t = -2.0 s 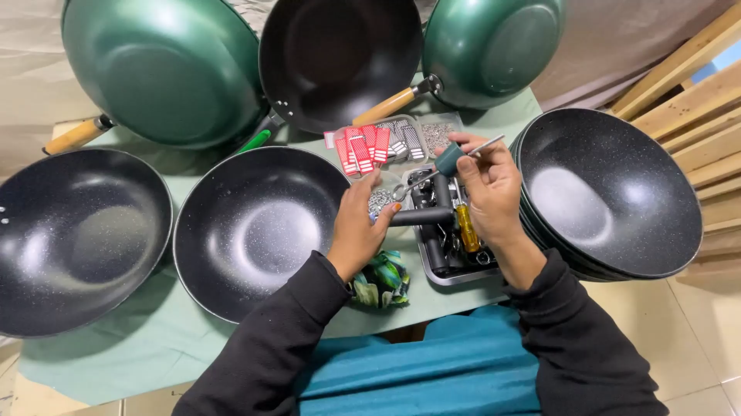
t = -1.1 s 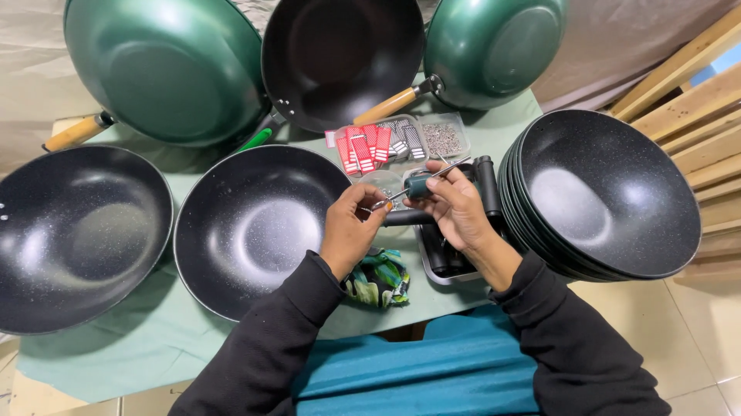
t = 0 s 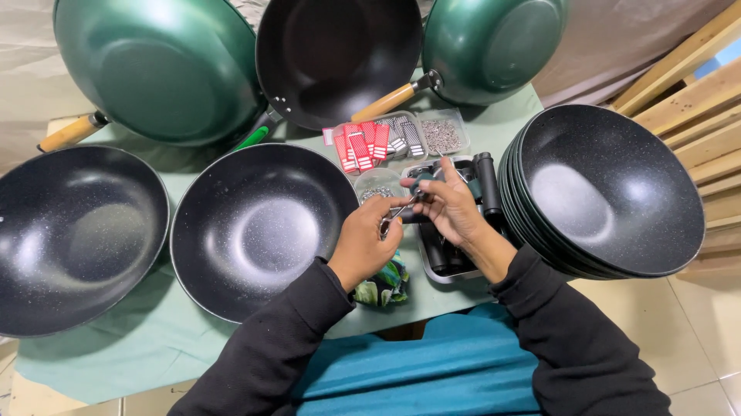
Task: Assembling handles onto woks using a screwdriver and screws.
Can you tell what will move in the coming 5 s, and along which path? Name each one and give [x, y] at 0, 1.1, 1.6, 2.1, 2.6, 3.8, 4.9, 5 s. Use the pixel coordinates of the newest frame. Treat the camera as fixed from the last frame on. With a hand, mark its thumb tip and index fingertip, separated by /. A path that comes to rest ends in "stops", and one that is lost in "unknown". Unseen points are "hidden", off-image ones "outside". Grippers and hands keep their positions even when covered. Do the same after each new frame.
long metal eye bolt: [408, 205] [382, 184] [366, 179] [359, 182] [356, 181] [377, 188] [397, 205] [397, 205]
dark green handle end cap: [424, 185] [423, 187] [417, 193] [416, 204] [432, 198] [426, 201] [418, 212] [415, 213]
left hand: [398, 219]/[409, 203] [365, 181]/[365, 178] [341, 167]/[340, 162] [327, 163]/[328, 158] [321, 162]/[324, 161] [353, 175]/[346, 172] [397, 208]/[389, 205] [395, 209]/[385, 206]
right hand: [422, 184]/[440, 159] [421, 182]/[411, 175] [417, 187]/[404, 179] [419, 190]/[406, 190] [405, 198]/[405, 188] [405, 198]/[405, 188] [393, 207]/[396, 196] [395, 208]/[396, 198]

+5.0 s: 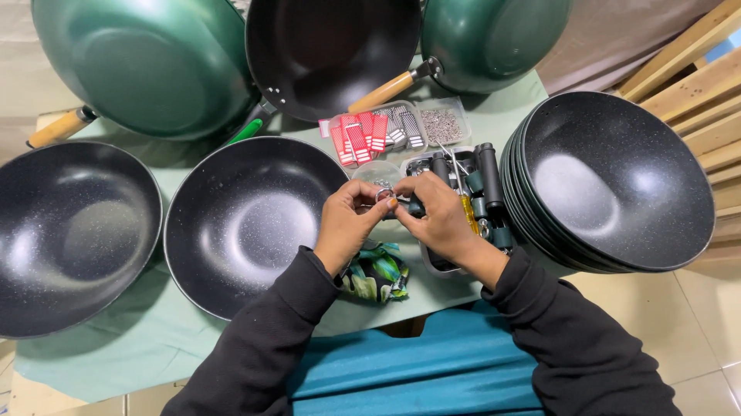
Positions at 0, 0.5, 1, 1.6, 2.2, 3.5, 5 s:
long metal eye bolt: [396, 198] [389, 195] [375, 172] [371, 162] [374, 170] [400, 193] [395, 208]
dark green handle end cap: [415, 206] [414, 206] [457, 161] [447, 158] [430, 169] [394, 193] [387, 208]
left hand: [394, 201]/[383, 198] [385, 191]/[384, 178] [334, 167]/[337, 158] [319, 163]/[321, 153] [332, 167]/[334, 158] [369, 197]/[380, 183] [382, 199]/[386, 194]
right hand: [394, 200]/[395, 191] [384, 202]/[386, 192] [435, 170]/[452, 147] [435, 166]/[441, 142] [423, 178]/[428, 154] [393, 202]/[395, 179] [374, 215]/[376, 193]

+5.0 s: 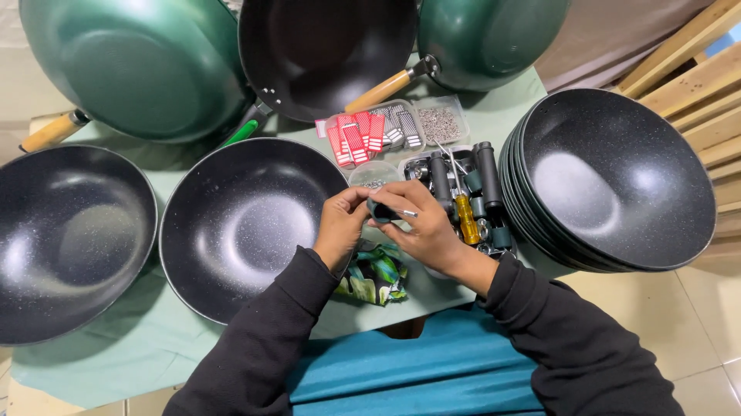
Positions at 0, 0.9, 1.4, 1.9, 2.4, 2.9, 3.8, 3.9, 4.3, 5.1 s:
long metal eye bolt: [391, 208] [412, 177] [412, 177] [412, 178] [415, 175] [416, 177] [407, 161] [407, 161] [404, 158] [365, 187]
dark green handle end cap: [383, 208] [412, 177] [411, 179] [410, 181] [409, 179] [419, 173] [393, 179] [393, 178] [392, 184] [396, 188]
left hand: [379, 199]/[383, 194] [385, 197]/[387, 186] [386, 201]/[386, 184] [382, 206]/[388, 194] [388, 208]/[389, 188] [393, 209]/[386, 184] [386, 202]/[376, 181] [386, 204]/[375, 182] [384, 208]/[375, 188] [380, 200]/[381, 174]
right hand: [370, 215]/[372, 193] [421, 174]/[421, 155] [421, 172]/[421, 153] [414, 172]/[413, 161] [414, 174]/[414, 160] [429, 165]/[427, 154] [399, 182]/[396, 161] [399, 184]/[396, 162] [382, 200]/[392, 164] [393, 200]/[386, 172]

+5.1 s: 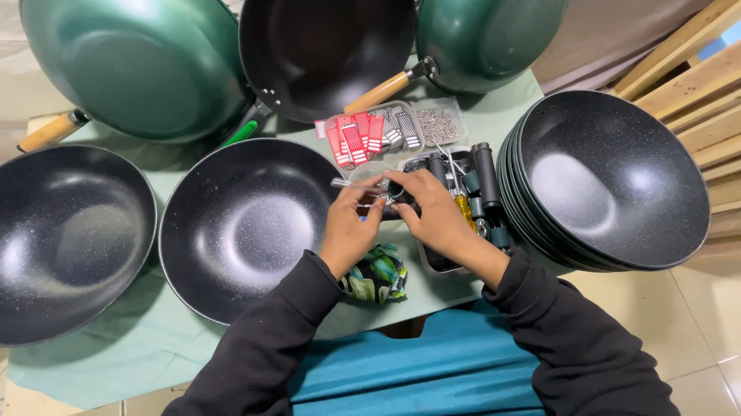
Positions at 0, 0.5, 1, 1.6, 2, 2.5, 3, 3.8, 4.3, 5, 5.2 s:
long metal eye bolt: [366, 188] [363, 194] [419, 179] [436, 163] [473, 178] [475, 172] [452, 176] hidden hidden [465, 173] [464, 166]
dark green handle end cap: [396, 190] [400, 196] hidden hidden hidden [507, 159] [479, 166] [441, 176] [442, 177] [448, 176] [445, 172]
left hand: [380, 202]/[381, 175] [383, 188]/[385, 182] [389, 206]/[384, 186] [381, 210]/[379, 193] [378, 210]/[374, 192] stops
right hand: [393, 202]/[386, 173] [404, 211]/[389, 179] [433, 176]/[424, 171] [463, 174]/[458, 172] [505, 180]/[497, 179] [504, 169]/[491, 172] [472, 174]/[460, 180] [448, 188]/[440, 172] [453, 176]/[437, 166] [462, 175]/[470, 151] [460, 170]/[476, 148]

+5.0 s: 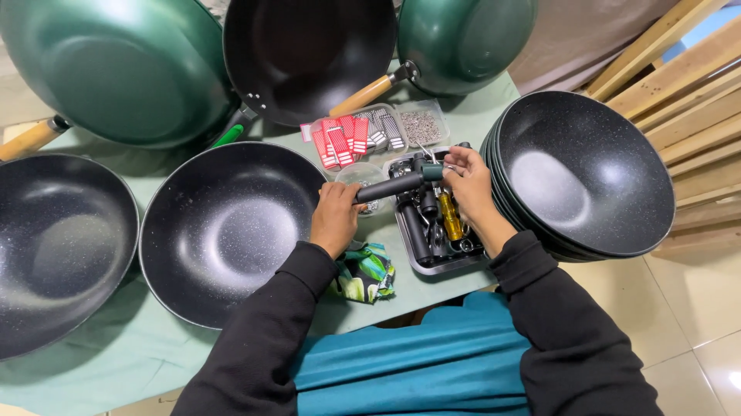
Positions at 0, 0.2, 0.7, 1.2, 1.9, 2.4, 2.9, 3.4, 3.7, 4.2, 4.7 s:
long metal eye bolt: [448, 170] [446, 164] [441, 165] [443, 161] stops
right hand: [445, 172]/[452, 149] [443, 168]/[458, 146] [433, 163]/[456, 152] [433, 162]/[455, 150] [425, 163]/[450, 145] [425, 166]/[441, 148] [424, 162]/[425, 158] [427, 159]/[424, 165] [426, 162]/[425, 162] [427, 160]/[427, 163] [428, 162]/[425, 157]

